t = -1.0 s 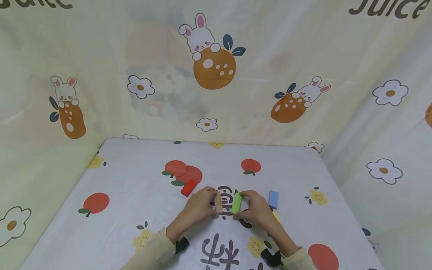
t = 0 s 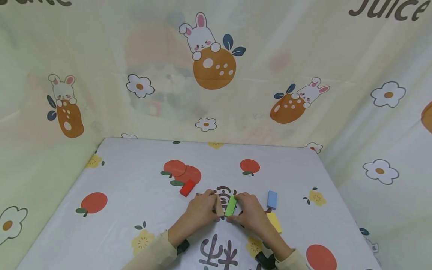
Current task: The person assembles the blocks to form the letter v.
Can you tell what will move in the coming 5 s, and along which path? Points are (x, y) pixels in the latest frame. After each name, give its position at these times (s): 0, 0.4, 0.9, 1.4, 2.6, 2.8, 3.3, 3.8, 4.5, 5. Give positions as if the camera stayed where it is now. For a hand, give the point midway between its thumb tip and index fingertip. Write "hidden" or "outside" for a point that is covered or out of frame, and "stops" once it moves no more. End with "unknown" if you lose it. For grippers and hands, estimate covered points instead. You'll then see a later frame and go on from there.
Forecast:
left hand: (225, 207) (225, 207) (225, 208) (225, 204) (226, 193) (228, 202) (230, 213) (228, 214) (230, 216) (229, 217)
right hand: (237, 206) (237, 207) (237, 208) (236, 204) (244, 195) (256, 192) (275, 196) stops

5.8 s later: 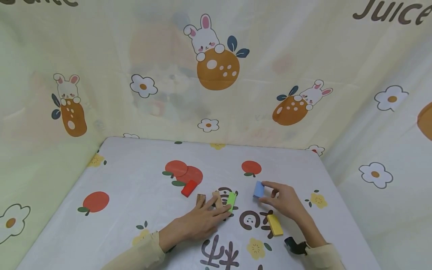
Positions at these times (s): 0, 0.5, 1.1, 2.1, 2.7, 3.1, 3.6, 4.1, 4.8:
blue block: (259, 191) (248, 188) (242, 187) (237, 185) stops
right hand: (266, 190) (256, 187) (250, 186) (245, 185) (244, 185) (244, 186) (243, 186) (242, 187) (238, 195)

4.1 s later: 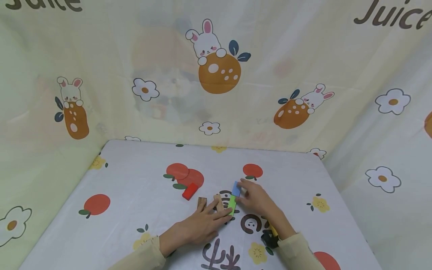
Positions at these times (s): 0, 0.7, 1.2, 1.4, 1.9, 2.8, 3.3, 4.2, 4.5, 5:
dark brown wooden block: (202, 203) (202, 203) (202, 203) (202, 204) (203, 206) (203, 206) (203, 206) (207, 191) (211, 187) (214, 185)
left hand: (232, 222) (232, 222) (231, 218) (229, 212) (211, 202) (208, 206) (209, 205) (214, 191) (218, 187) (220, 185)
right hand: (243, 190) (239, 198) stops

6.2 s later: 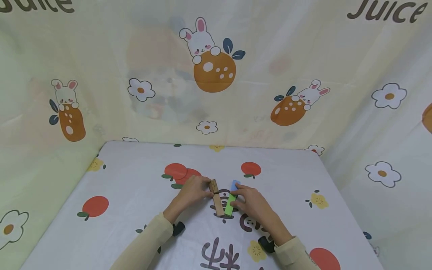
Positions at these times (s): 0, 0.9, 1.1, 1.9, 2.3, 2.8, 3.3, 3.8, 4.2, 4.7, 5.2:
red block: (188, 189) (188, 189) (188, 189) (188, 189) (188, 189) (188, 189) (189, 190) (189, 191) (188, 191) (189, 186) (188, 177)
left hand: (220, 187) (223, 188) (226, 193) (227, 198) (227, 197) (210, 189) (198, 188) (196, 188) (196, 188) (196, 183) (194, 174)

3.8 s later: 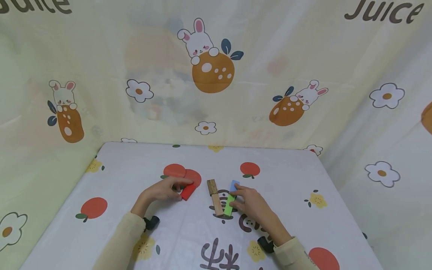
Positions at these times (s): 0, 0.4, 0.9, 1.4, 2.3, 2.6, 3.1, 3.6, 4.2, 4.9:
red block: (188, 191) (188, 191) (188, 187) (187, 178) (200, 174) (202, 174) (205, 174) (208, 174) stops
left hand: (195, 189) (195, 189) (195, 184) (193, 175) (207, 172) (209, 172) (212, 171) (214, 172) stops

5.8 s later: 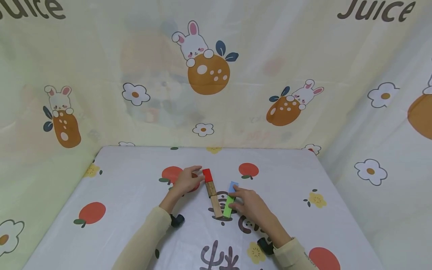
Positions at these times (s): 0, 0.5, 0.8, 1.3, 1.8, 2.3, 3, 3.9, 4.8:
left hand: (211, 171) (216, 188) (220, 197) stops
right hand: (235, 198) (235, 198) (235, 198) (235, 198) (235, 198) (235, 198) (238, 197) (271, 216) (278, 224)

